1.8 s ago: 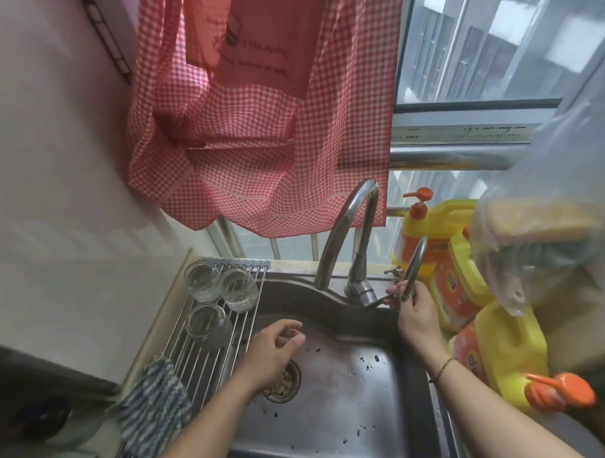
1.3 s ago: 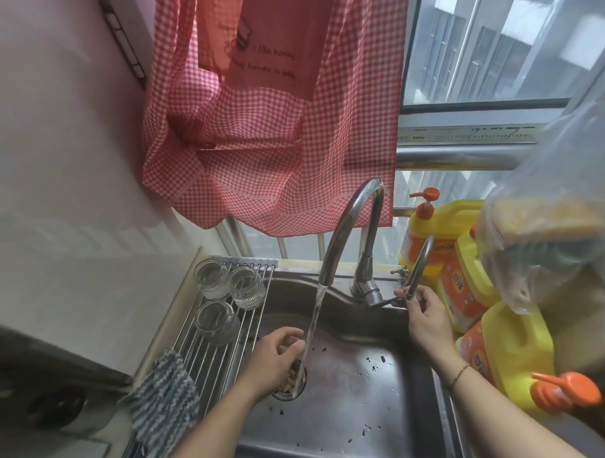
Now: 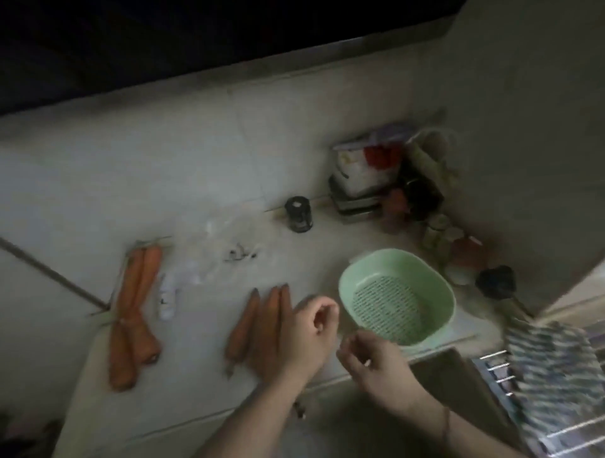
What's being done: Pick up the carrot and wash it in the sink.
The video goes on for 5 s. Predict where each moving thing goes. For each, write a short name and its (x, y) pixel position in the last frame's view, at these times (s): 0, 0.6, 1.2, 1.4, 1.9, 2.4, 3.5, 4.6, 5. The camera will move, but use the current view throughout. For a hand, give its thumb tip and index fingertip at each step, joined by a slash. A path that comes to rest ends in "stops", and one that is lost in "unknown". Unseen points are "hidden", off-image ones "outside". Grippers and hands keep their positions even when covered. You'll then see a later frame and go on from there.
orange carrot: (286, 321) (287, 325) (531, 431) outside outside outside outside outside outside
left hand: (334, 307)/(335, 307) (266, 334)/(271, 331) (473, 362)/(478, 354) outside outside outside outside outside outside
right hand: (338, 352)/(345, 356) (285, 349)/(295, 354) outside/(516, 430) outside outside outside outside outside outside

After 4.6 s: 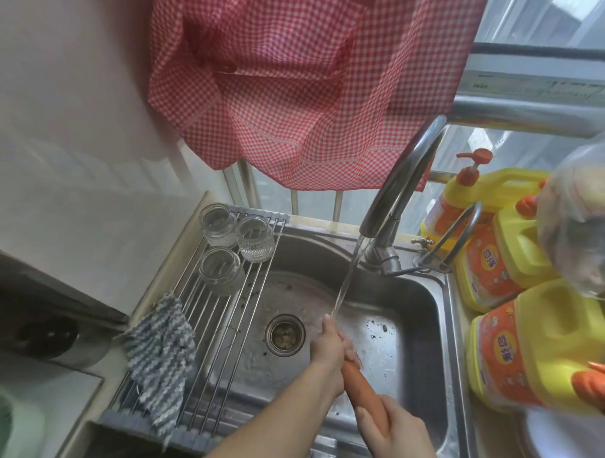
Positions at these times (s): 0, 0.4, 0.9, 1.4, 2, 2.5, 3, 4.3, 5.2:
orange carrot: (358, 385) (351, 376) (356, 361) (340, 359) (335, 339) (339, 336) (332, 330) (327, 318) (323, 323)
left hand: (328, 315)/(341, 336) (319, 313)/(329, 320) (338, 324)/(341, 326) (308, 295)/(330, 322) (341, 342)/(346, 338) (345, 335)/(347, 330) (330, 302)/(347, 315) (318, 293)/(331, 302) (341, 323)/(341, 329)
right hand: (355, 405)/(358, 408) (352, 393)/(348, 413) (367, 366)/(348, 387) (342, 367)/(347, 398) (346, 340)/(338, 364) (351, 336)/(336, 350) (343, 333)/(333, 345) (323, 337)/(330, 328) (343, 373)/(347, 340)

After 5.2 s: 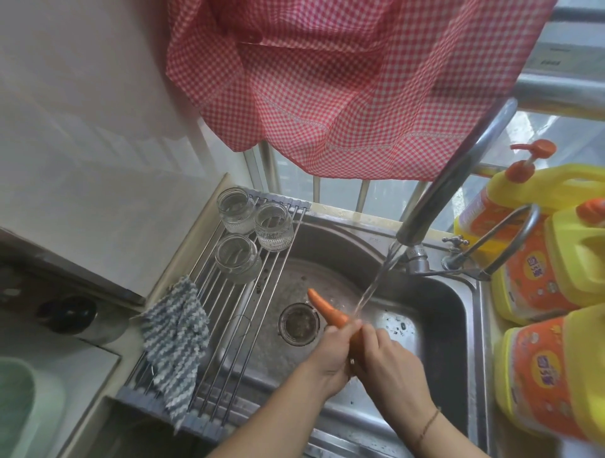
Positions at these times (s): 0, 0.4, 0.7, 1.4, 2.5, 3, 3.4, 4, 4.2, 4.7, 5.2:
orange carrot: (340, 321) (341, 333) (355, 329) (356, 346) (358, 351) (357, 349) (351, 353) (374, 360) (375, 363) (363, 349) (340, 329)
left hand: (360, 322)/(359, 329) (324, 298)/(358, 323) (356, 320)/(360, 318) (335, 285)/(354, 317) (341, 311)/(349, 320) (333, 301)/(345, 309) (324, 290)/(334, 308) (327, 302)/(340, 292) (329, 309)/(342, 299) (344, 307)/(363, 330) (344, 319)/(366, 330)
right hand: (358, 374)/(366, 341) (373, 379)/(363, 350) (355, 350)/(365, 362) (351, 368)/(356, 397) (364, 347)/(360, 378) (367, 356)/(372, 386) (347, 376)/(361, 393) (374, 394)/(389, 366) (376, 397)/(392, 368) (359, 374)/(379, 379) (332, 333)/(345, 327)

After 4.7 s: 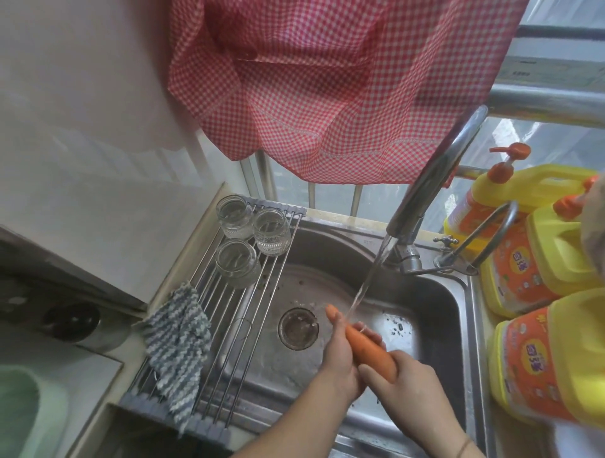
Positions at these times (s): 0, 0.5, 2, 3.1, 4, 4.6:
orange carrot: (362, 346) (339, 328) (340, 308) (342, 312) (341, 311) (338, 317)
left hand: (342, 306)/(362, 329) (343, 318)/(365, 329) (340, 297)/(349, 294) (344, 312)/(348, 304) (351, 323)/(349, 309) (333, 317)/(347, 319)
right hand: (358, 369)/(378, 374) (331, 331)/(343, 325) (350, 314)/(339, 313) (355, 333)/(352, 322) (355, 331)/(349, 328) (351, 339)/(348, 322)

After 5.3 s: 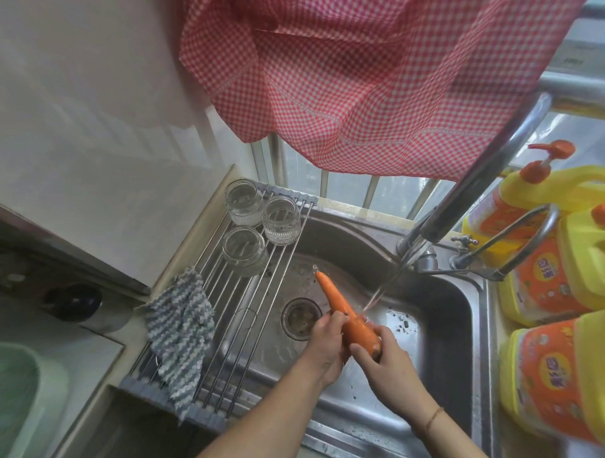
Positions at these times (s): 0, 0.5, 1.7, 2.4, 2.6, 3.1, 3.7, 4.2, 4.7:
orange carrot: (349, 316) (351, 318) (355, 317) (354, 317) (355, 317) (355, 318) (359, 325) stops
left hand: (351, 320)/(357, 316) (346, 313)/(359, 320) (348, 312)/(361, 314) (349, 312)/(362, 320) (350, 315)/(363, 320) (352, 321)/(365, 322) (355, 325)/(341, 344) (358, 316)/(352, 338) (357, 323)/(352, 339)
right hand: (351, 345)/(362, 329) (351, 347)/(359, 330) (357, 349)/(364, 323) (353, 349)/(362, 327) (355, 350)/(363, 329) (352, 356)/(365, 332) (359, 356)/(377, 348) (362, 353)/(374, 342) (362, 354)/(376, 340)

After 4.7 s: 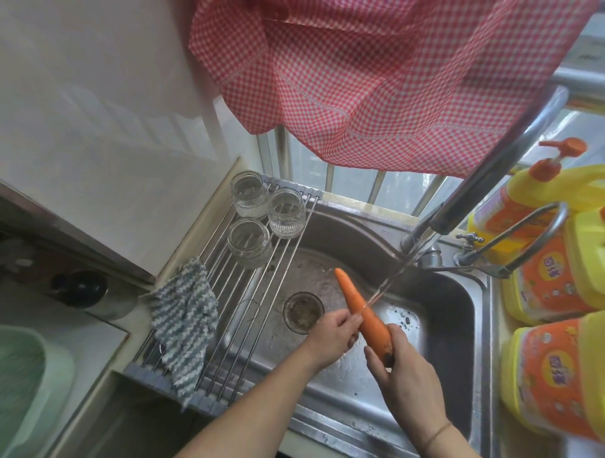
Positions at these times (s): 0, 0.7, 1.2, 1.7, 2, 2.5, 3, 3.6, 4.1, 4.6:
orange carrot: (364, 316) (364, 319) (360, 319) (343, 313) (345, 316) (347, 306) (355, 303) (352, 310) (356, 298) (356, 291)
left hand: (360, 317)/(355, 333) (353, 322)/(347, 336) (350, 319)/(350, 336) (356, 316)/(358, 315) (334, 289)/(351, 299) (328, 288)/(358, 296) (346, 281)/(374, 311) (368, 294)/(368, 306) (371, 287)/(372, 300) (366, 281)/(376, 295)
right hand: (365, 347)/(379, 334) (365, 346)/(381, 335) (359, 349)/(377, 335) (353, 350)/(363, 323) (352, 371)/(356, 327) (348, 339)/(350, 325) (357, 344)/(359, 318) (458, 259)/(448, 269) (466, 258)/(454, 267) (454, 273)/(453, 271)

